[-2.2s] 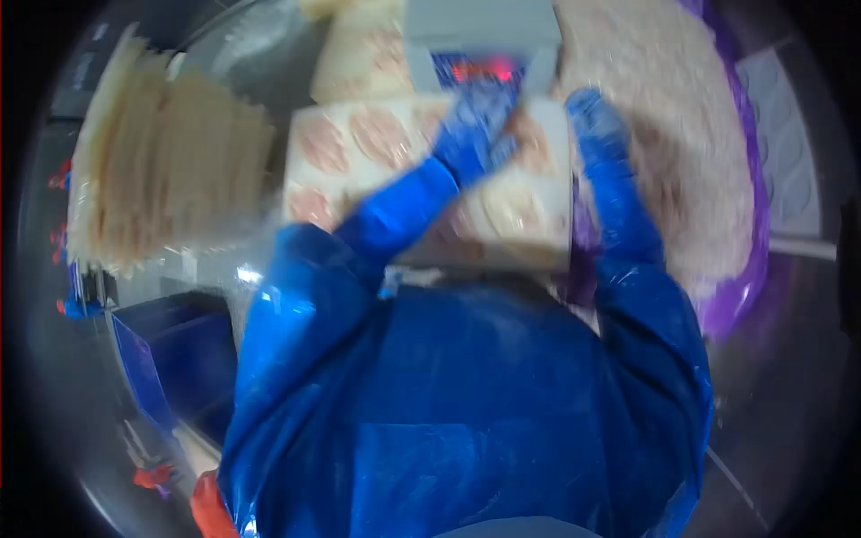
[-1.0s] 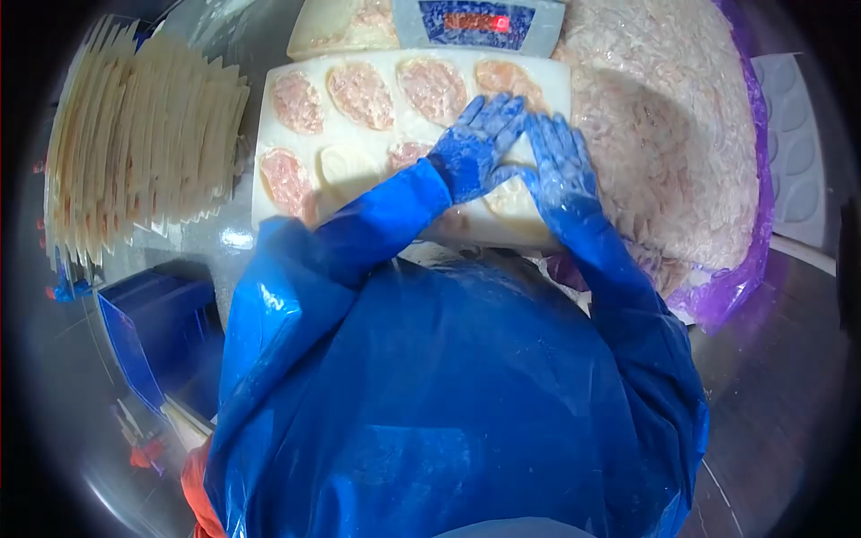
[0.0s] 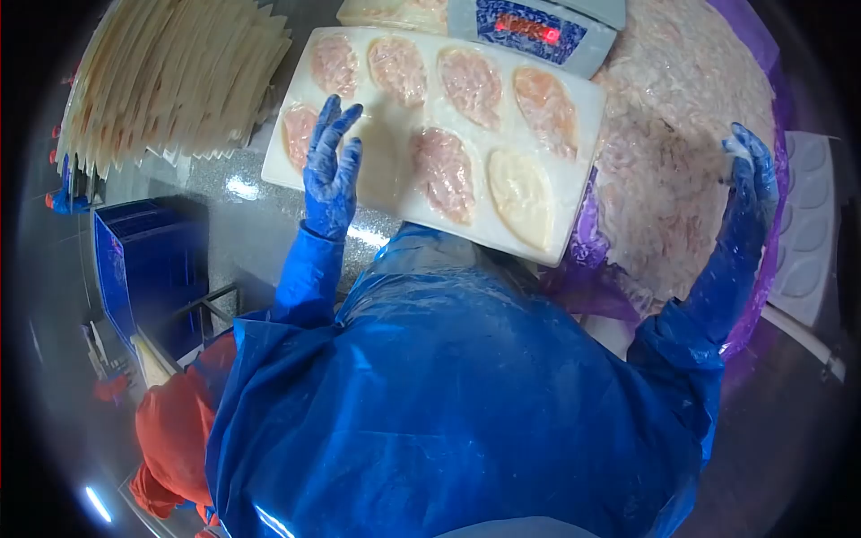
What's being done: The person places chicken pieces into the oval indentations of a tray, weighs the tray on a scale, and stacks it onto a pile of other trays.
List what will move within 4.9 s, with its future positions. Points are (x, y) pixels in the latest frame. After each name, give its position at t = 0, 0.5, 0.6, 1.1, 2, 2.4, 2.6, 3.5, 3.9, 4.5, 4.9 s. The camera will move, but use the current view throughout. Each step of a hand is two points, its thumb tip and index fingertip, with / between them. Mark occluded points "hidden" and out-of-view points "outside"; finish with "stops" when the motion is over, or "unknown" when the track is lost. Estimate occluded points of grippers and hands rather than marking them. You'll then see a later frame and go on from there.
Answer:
pink raw chicken piece: (728, 159) (525, 164) (513, 186) (523, 200) stops
pale raw chicken piece: hidden hidden hidden hidden (704, 148) (493, 151) (395, 143) (373, 151) stops
small chicken scrap: hidden hidden hidden hidden hidden hidden hidden hidden outside (381, 24) (400, 110)
left hand: (362, 143)/(363, 110) (462, 169)/(483, 147) (485, 177)/(511, 162) (496, 185)/(526, 172) (521, 229)/(543, 188) (453, 140)/(471, 116) (356, 136)/(369, 119) (375, 181)/(382, 139) outside (364, 19)/(385, 6) (396, 114)/(412, 90)
right hand: (744, 156)/(744, 133) (539, 149)/(536, 129) (537, 191)/(529, 179) (544, 223)/(531, 201) (703, 151)/(704, 142) (506, 115)/(498, 105) (404, 118)/(393, 123) (405, 195)/(401, 158) (474, 169)/(471, 140) (564, 157)/(560, 133) (587, 214)/(583, 190)

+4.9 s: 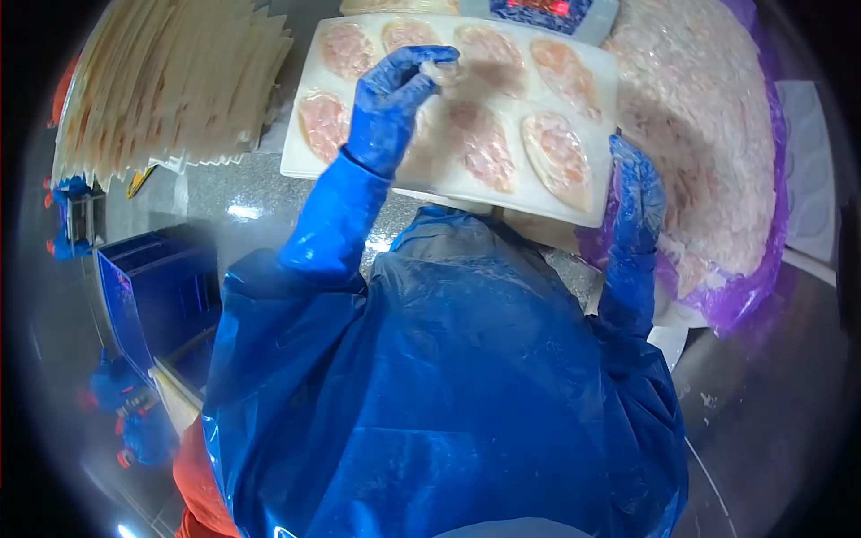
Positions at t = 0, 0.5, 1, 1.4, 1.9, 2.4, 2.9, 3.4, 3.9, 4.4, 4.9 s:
small chicken scrap: hidden hidden hidden hidden hidden hidden hidden hidden hidden outside (386, 142)
left hand: (442, 76)/(453, 54) (527, 176)/(551, 132) (551, 171)/(576, 126) (554, 201)/(572, 146) (540, 226)/(552, 161) (484, 161)/(457, 98) (418, 95)/(397, 50) outside outside outside (371, 181)/(388, 147)
right hand: (628, 166)/(620, 145) (575, 184)/(579, 154) (559, 224)/(565, 183) (567, 220)/(584, 174) (552, 218)/(562, 168) (546, 94)/(545, 48) (459, 77)/(454, 28) (480, 69)/(481, 31) (473, 33)/(463, 16) (552, 105)/(540, 88) (487, 122)/(476, 103)

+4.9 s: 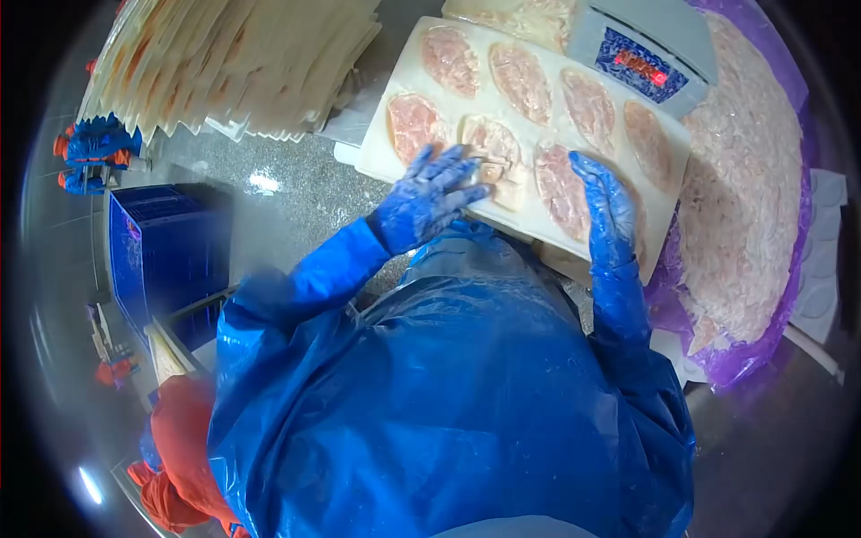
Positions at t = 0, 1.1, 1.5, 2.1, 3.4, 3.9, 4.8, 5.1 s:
left hand: (466, 206)/(491, 178) (415, 159)/(417, 116) (442, 176)/(446, 126) (369, 170)/(360, 130) (590, 226)/(600, 170) (608, 257)/(624, 201) (647, 166)/(650, 116) (591, 116)/(586, 71)
right hand: (590, 182)/(581, 159) (458, 176)/(465, 125) (484, 174)/(503, 125) (455, 141)/(469, 96) (623, 240)/(643, 204) (626, 231)/(649, 189) (674, 156)/(690, 127) (685, 146)/(687, 123)

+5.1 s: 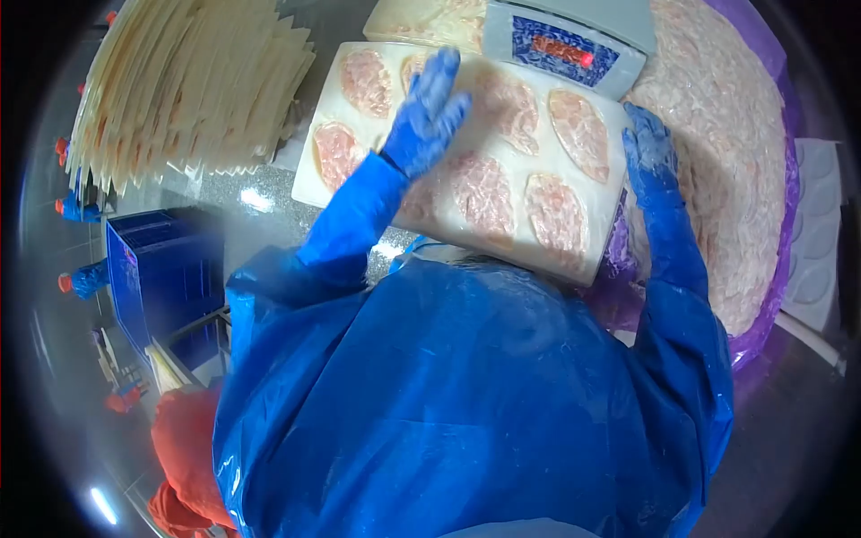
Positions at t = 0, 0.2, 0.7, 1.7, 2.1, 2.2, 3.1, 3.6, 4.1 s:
small chicken scrap: hidden hidden hidden (451, 27) (437, 37) (434, 39) (404, 58) hidden hidden
left hand: (487, 116)/(483, 68) (514, 183)/(520, 127) (491, 114)/(497, 80) (443, 30)/(443, 23) (436, 43)/(436, 33) (430, 41)/(431, 33) (391, 64)/(397, 55) (501, 121)/(504, 95) (550, 192)/(548, 131)
right hand: (627, 128)/(628, 102) (628, 109)/(628, 102) (626, 97)/(632, 97) (503, 59)/(507, 32) (439, 46)/(441, 48) (435, 46)/(439, 47) (412, 62)/(410, 57) (505, 35)/(480, 4) (638, 128)/(633, 111)

